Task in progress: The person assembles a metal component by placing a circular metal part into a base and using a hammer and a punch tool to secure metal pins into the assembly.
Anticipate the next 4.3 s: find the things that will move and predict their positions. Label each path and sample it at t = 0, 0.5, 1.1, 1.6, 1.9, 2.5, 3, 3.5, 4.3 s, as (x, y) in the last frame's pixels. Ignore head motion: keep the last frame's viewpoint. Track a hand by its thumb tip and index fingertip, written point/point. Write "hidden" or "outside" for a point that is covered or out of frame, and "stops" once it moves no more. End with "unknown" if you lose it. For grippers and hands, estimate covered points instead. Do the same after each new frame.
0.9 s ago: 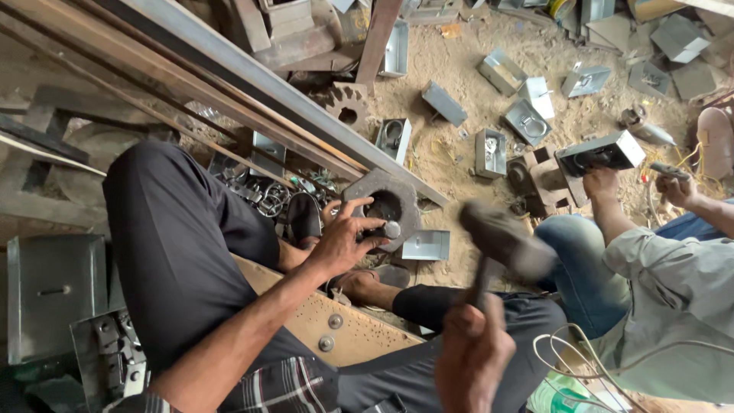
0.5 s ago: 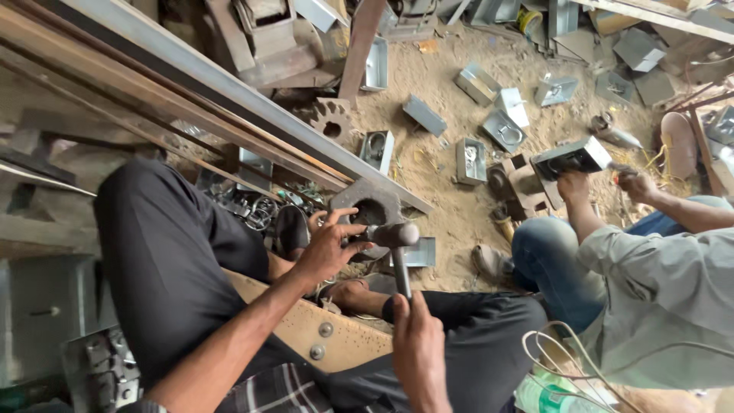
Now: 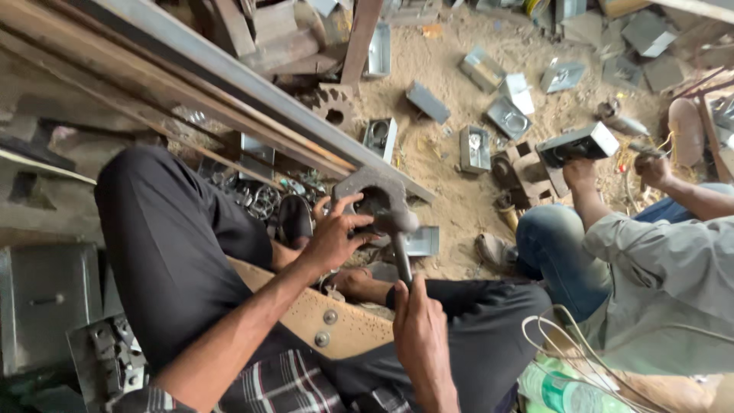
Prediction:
metal hammer: (401, 259) (434, 289) (429, 280) (426, 282) (424, 281) (424, 279) (400, 255) (397, 254) (390, 255)
steel punch tool: (364, 217) (350, 208) (312, 343) stops
small dark metal component: hidden (372, 230) (372, 230) (365, 216) (357, 214) (363, 230) (364, 228) (361, 229) (354, 225)
left hand: (376, 241)/(372, 224) (354, 200)/(356, 202) (356, 320)/(344, 296) (379, 228)/(375, 216) (373, 219)/(375, 196) (369, 239)/(376, 230) (369, 249)/(371, 192) (366, 250)/(353, 180) (365, 239)/(345, 172)
right hand: (397, 289)/(413, 279) (440, 287)/(419, 295) (436, 280)/(418, 295) (430, 280)/(412, 289) (429, 284)/(411, 290) (428, 285)/(410, 290) (396, 272)/(395, 288) (389, 278)/(400, 278) (387, 275)/(389, 283)

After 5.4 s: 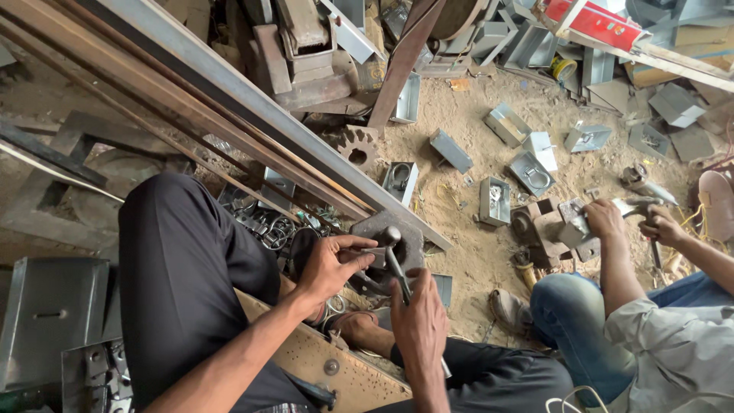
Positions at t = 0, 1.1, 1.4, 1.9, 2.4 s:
metal hammer: (401, 279) (413, 261) (423, 274) (424, 279) (439, 282)
small dark metal component: (366, 256) (394, 271) (393, 264) (380, 236) (396, 214)
left hand: (374, 260)/(375, 246) (384, 276)/(390, 265) (385, 258)/(390, 249) (390, 240)/(395, 233) (407, 226)/(409, 192)
right hand: (395, 282)/(414, 280) (400, 284)/(402, 273) (401, 275)/(428, 250) (417, 285)/(428, 256) (440, 280)/(448, 258)

